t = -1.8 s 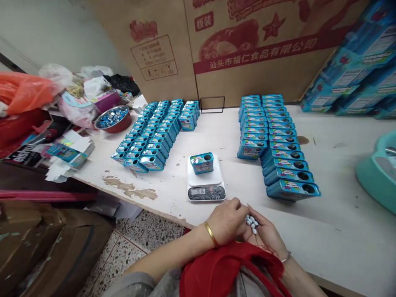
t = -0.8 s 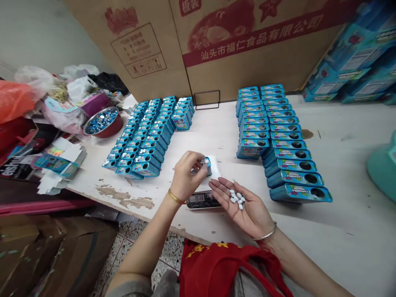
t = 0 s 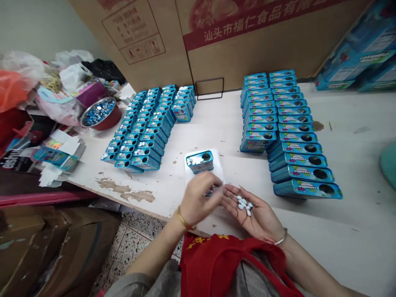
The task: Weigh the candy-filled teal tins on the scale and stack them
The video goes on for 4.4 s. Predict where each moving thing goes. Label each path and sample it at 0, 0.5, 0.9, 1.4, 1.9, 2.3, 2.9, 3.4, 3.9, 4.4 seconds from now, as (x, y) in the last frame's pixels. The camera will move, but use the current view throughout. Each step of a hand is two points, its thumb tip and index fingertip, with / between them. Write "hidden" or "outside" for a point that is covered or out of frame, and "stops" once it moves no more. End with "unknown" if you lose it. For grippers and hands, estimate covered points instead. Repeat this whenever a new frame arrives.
teal candy tin: (200, 161) (200, 161) (200, 161) (200, 161) (200, 161) (200, 161) (200, 161) (200, 161) (202, 159) (244, 147)
handful of white candies: (245, 205) (258, 213) (255, 213) (254, 213) (249, 213) (244, 214) (237, 214) (243, 213) (245, 212) (247, 207)
left hand: (223, 188)/(223, 189) (175, 154)/(175, 148) (176, 130)/(180, 124) (179, 139)/(180, 141) (222, 199)/(224, 189) (231, 204)/(234, 194) (234, 208)/(233, 210) (199, 166)/(195, 153) (209, 167)/(205, 148) (248, 152)/(249, 138)
right hand: (237, 191)/(229, 186) (249, 205)/(244, 196) (244, 202)/(239, 198) (245, 200)/(239, 198) unknown

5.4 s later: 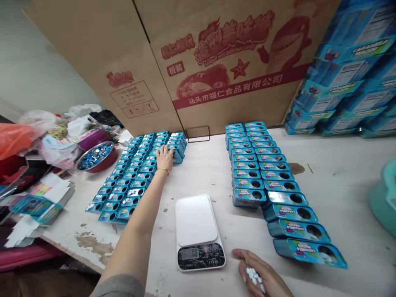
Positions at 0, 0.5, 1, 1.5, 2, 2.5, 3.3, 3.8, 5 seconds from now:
teal candy tin: (174, 155) (174, 164) (197, 225) (193, 222) stops
handful of white candies: (256, 279) (261, 296) outside outside outside (234, 267) outside (251, 296) outside
left hand: (172, 159)/(174, 152) (176, 165)/(177, 164) (205, 230)/(203, 217) outside outside (213, 244)/(216, 244) outside/(253, 290) (237, 276)/(237, 270) (255, 296)/(256, 290)
right hand: (244, 250)/(234, 256) (248, 266)/(239, 270) (247, 288)/(238, 287) (252, 294)/(247, 295) (245, 287)/(240, 286) (228, 247)/(220, 241) (245, 271)/(235, 262) (237, 261)/(231, 252) (253, 277)/(242, 266)

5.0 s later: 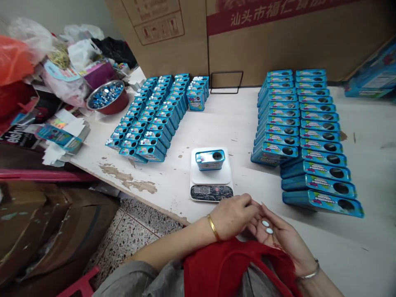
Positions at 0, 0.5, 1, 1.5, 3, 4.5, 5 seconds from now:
teal candy tin: (210, 159) (210, 159) (210, 159) (210, 159) (210, 159) (277, 158) (273, 160)
teal candy tin: (196, 101) (196, 101) (196, 101) (196, 101) (196, 101) (196, 101) (194, 91)
left hand: (254, 217)/(255, 214) (247, 214)/(250, 212) (222, 153)/(224, 155) (185, 164)/(186, 159) (247, 217)/(248, 209) (272, 161)/(280, 140) (196, 97)/(198, 93)
right hand: (255, 206)/(249, 197) (253, 208)/(248, 200) (252, 204)/(241, 196) (259, 204)/(260, 203) (249, 208)/(244, 191) (257, 198)/(241, 197) (263, 190)/(257, 197)

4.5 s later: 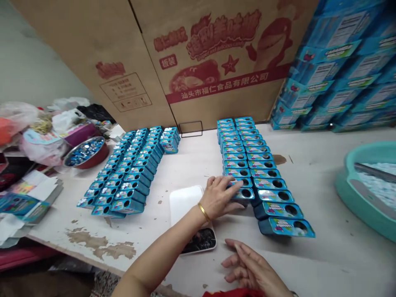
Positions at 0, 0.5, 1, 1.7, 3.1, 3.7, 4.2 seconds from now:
teal candy tin: (168, 145) (168, 143) (189, 204) (185, 205) (188, 216) (188, 213) (182, 205)
handful of white candies: hidden hidden hidden (233, 273) (211, 226) (210, 225) (226, 240)
left hand: (238, 199)/(237, 180) (170, 148)/(171, 145) (190, 202)/(187, 197) (237, 280)/(235, 274) (187, 225)/(194, 218) (184, 221)/(187, 211) (183, 217)/(169, 199)
right hand: (234, 243)/(225, 242) (238, 232)/(236, 241) (229, 251)/(230, 254) (233, 268)/(225, 244) (210, 212)/(207, 209) (211, 214)/(207, 211) (224, 233)/(217, 226)

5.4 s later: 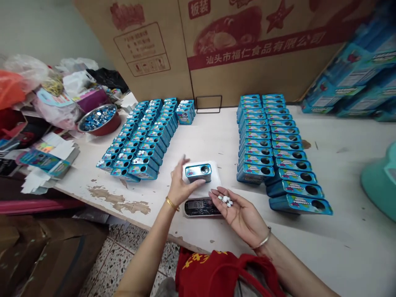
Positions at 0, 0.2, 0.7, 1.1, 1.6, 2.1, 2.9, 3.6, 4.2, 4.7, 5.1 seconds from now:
teal candy tin: (198, 172) (208, 181) (204, 181) (205, 182) (197, 171) (197, 173) (197, 173) (202, 180) (199, 175) (257, 183) (257, 183)
handful of white candies: (226, 200) (227, 194) (224, 193) (226, 194) (230, 201) (240, 215) (232, 206) (222, 194) (229, 194) (237, 208) (241, 217)
left hand: (205, 182)/(190, 160) (205, 188)/(213, 180) (202, 190)/(214, 184) (203, 190)/(213, 183) (201, 180)/(194, 165) (239, 225)/(243, 216) (215, 194)/(200, 171) (207, 192)/(216, 188) (207, 181)/(197, 168) (218, 207)/(214, 188) (242, 228)/(244, 224)
right hand: (227, 193)/(222, 189) (226, 183)/(224, 180) (225, 183)/(223, 178) (227, 183)/(222, 178) (231, 193)/(225, 188) (239, 208)/(231, 199) (233, 199)/(228, 194) (223, 183)/(219, 179) (229, 185)/(226, 181) (237, 201)/(231, 194) (237, 210)/(233, 204)

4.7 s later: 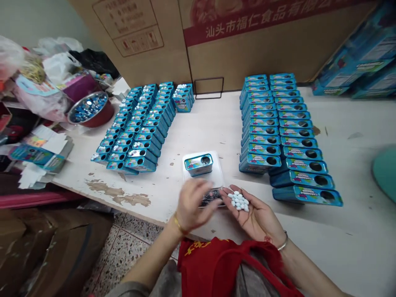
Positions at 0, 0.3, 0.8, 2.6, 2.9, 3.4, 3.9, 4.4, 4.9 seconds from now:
teal candy tin: (182, 103) (182, 103) (182, 103) (191, 123) (203, 165) (200, 164) stops
handful of white candies: (239, 200) (244, 210) (245, 212) (255, 213) (258, 222) (260, 244) (249, 232) (235, 206) (216, 195)
left hand: (220, 201)/(215, 182) (244, 221)/(246, 216) (247, 224)/(245, 223) (192, 124)/(189, 121) (208, 167)/(204, 162) (259, 253)/(254, 239) (223, 217)/(222, 216) (189, 170)/(185, 158) (198, 170)/(196, 171)
right hand: (239, 193)/(233, 186) (239, 203)/(235, 196) (238, 204)/(235, 198) (248, 202)/(243, 201) (250, 214)/(247, 209) (250, 224)/(248, 226) (244, 220)/(234, 215) (232, 194)/(222, 190) (213, 183)/(204, 182)

